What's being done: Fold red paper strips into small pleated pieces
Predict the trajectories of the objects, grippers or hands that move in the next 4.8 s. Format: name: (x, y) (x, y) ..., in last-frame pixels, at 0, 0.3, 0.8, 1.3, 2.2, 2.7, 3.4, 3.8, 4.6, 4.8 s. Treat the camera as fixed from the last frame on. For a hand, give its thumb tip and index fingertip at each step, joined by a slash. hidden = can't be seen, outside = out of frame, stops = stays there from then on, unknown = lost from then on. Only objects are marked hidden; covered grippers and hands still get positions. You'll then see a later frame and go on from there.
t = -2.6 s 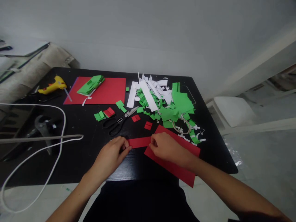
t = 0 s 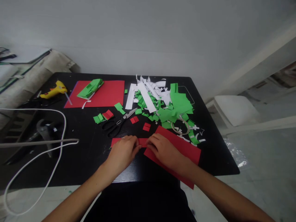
long red paper strip: (140, 142) (138, 142) (137, 143) (137, 142) (136, 143) (135, 147) (135, 148) (134, 150) (136, 146) (135, 147)
left hand: (139, 145)/(136, 148) (129, 145)/(125, 149) (117, 145)/(112, 150) (107, 143)/(101, 149) (123, 144)/(124, 140) (124, 143)/(123, 144) (127, 149)/(132, 145) (129, 149)/(134, 148) (122, 151)/(127, 148) (119, 151)/(124, 150)
right hand: (148, 144)/(147, 147) (148, 143)/(146, 146) (148, 143)/(146, 146) (149, 143)/(146, 146) (142, 145)/(137, 139) (142, 146)/(140, 146) (142, 145)/(140, 145) (138, 146)/(136, 147) (153, 143)/(146, 145) (154, 144)/(147, 144)

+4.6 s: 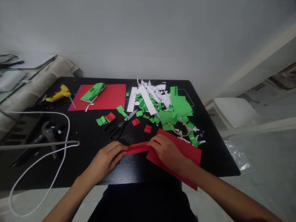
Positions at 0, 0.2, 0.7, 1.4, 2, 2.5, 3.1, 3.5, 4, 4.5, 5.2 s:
long red paper strip: (137, 148) (137, 148) (137, 149) (137, 140) (141, 139) (142, 138) (143, 140) (141, 146) (140, 150) (140, 155) (137, 167)
left hand: (124, 152)/(129, 150) (121, 153)/(126, 152) (114, 156)/(124, 152) (120, 138)/(121, 127) (133, 130)/(129, 125) (137, 135)/(132, 131) (137, 137)/(132, 128) (135, 134)/(132, 129) (131, 130)/(131, 129) (131, 130)/(131, 131) (135, 134)/(134, 138)
right hand: (154, 145)/(147, 146) (155, 146)/(149, 146) (156, 148)/(151, 150) (144, 145)/(139, 134) (135, 152)/(139, 137) (136, 146)/(139, 132) (136, 148)/(138, 134) (134, 150)/(136, 140) (133, 152)/(135, 142) (133, 148)/(135, 144) (134, 152)/(136, 145)

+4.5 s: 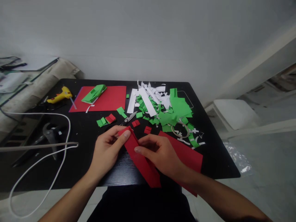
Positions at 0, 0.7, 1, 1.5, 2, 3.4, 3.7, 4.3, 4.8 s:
long red paper strip: (140, 157) (136, 168) (133, 176) (127, 174) (122, 174) (122, 172) (121, 172) (121, 171) (121, 174)
left hand: (131, 131)/(131, 132) (134, 136)/(134, 139) (140, 144)/(141, 145) (140, 138)/(139, 145) (140, 141)/(138, 146) (141, 149)/(136, 153) (140, 148)/(135, 154) (140, 144)/(135, 148) (138, 139)/(137, 147)
right hand: (133, 149)/(135, 145) (134, 153)/(136, 146) (139, 140)/(140, 143) (141, 139)/(142, 136) (140, 146)/(140, 139) (141, 154)/(140, 151) (142, 153)/(140, 151) (139, 149)/(142, 146) (142, 143)/(144, 146)

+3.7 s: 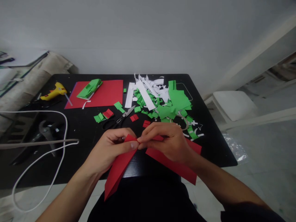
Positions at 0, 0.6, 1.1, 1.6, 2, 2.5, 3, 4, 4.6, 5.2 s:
long red paper strip: (119, 165) (119, 164) (120, 168) (122, 164) (128, 163) (130, 154) (139, 147) (133, 141) (133, 140) (138, 141)
left hand: (139, 142)/(134, 148) (138, 137)/(133, 142) (136, 133)/(136, 141) (137, 136)/(135, 140) (139, 140)/(136, 146) (140, 146)/(138, 147) (134, 154)/(144, 155) (132, 133)/(122, 115) (124, 142)/(124, 142) (128, 130)/(121, 118)
right hand: (139, 146)/(138, 144) (137, 143)/(140, 140) (140, 137)/(142, 140) (138, 138)/(141, 140) (140, 135)/(143, 139) (147, 126)/(149, 131) (141, 130)/(138, 137) (133, 147)/(134, 138) (142, 146)/(142, 145) (140, 145)/(141, 137)

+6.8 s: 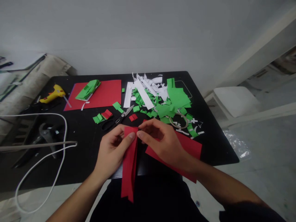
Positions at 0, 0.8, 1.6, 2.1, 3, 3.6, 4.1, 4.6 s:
long red paper strip: (129, 162) (124, 163) (123, 167) (121, 167) (120, 167) (119, 167) (118, 166) (121, 170)
left hand: (135, 132)/(134, 136) (139, 137)/(138, 143) (137, 136)/(138, 144) (137, 138)/(136, 145) (138, 140)/(135, 146) (138, 141)/(137, 146) (136, 138)/(134, 144) (136, 136)/(135, 146)
right hand: (136, 135)/(139, 131) (142, 135)/(140, 140) (141, 138)/(139, 138) (140, 142)/(139, 138) (140, 144)/(139, 141) (140, 145)/(139, 142) (138, 147)/(140, 141) (140, 139)/(140, 143)

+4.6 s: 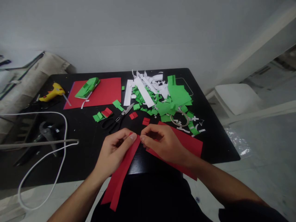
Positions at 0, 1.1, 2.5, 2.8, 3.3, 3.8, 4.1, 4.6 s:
long red paper strip: (121, 168) (125, 169) (135, 157) (135, 157) (136, 155) (136, 151) stops
left hand: (137, 135)/(135, 144) (138, 138)/(136, 145) (142, 144)/(138, 152) (141, 143)/(137, 151) (141, 143)/(132, 153) (141, 143)/(138, 152) (142, 143)/(140, 151) (142, 145)/(141, 152)

